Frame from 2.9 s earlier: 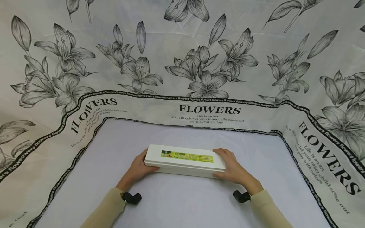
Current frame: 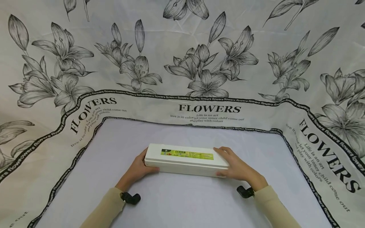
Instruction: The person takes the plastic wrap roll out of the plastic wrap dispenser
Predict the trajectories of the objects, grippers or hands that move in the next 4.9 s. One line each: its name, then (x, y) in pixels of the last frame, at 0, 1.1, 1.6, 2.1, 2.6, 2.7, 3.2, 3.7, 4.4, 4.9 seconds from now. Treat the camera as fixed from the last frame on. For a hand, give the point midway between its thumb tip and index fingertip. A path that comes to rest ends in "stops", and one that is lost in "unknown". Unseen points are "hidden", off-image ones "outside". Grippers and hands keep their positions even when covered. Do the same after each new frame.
white dispenser lid with green label: (187, 155) (187, 154) (187, 153) (187, 152) (187, 150) (187, 149) (193, 143) (202, 138) (221, 136) (237, 135)
right hand: (220, 160) (221, 158) (221, 158) (221, 157) (221, 154) (222, 154) (227, 150) (236, 149) (251, 149) (267, 151)

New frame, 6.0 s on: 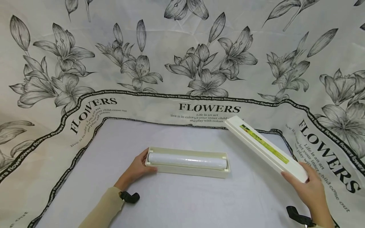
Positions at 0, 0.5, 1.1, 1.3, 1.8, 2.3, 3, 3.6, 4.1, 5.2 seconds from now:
white dispenser lid with green label: (264, 144) (272, 152) (282, 159) (283, 160) (281, 159) (278, 161) stops
right hand: (296, 165) (304, 174) (315, 182) (315, 183) (310, 183) (305, 185) (303, 175) (281, 162) (257, 158) (236, 157)

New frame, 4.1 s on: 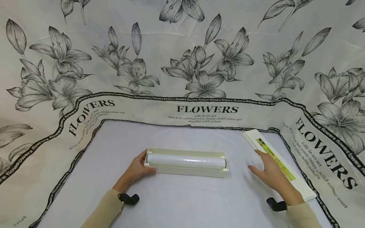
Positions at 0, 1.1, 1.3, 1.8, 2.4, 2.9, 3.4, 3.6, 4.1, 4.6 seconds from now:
right hand: (256, 157) (234, 156) (232, 156) (225, 159) (222, 160) (221, 160) (220, 162) (220, 163) (220, 163) (220, 160)

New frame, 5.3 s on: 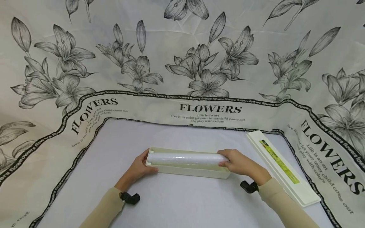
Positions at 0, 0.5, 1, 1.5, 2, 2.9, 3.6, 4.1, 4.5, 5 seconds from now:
plastic wrap roll: (189, 158) (189, 159) (190, 160) (190, 158) (190, 158) (195, 153) (206, 151) (213, 151) (219, 151) (224, 153)
right hand: (222, 159) (220, 160) (219, 162) (220, 158) (220, 159) (228, 155) (238, 158) (245, 162) (250, 164) (255, 166)

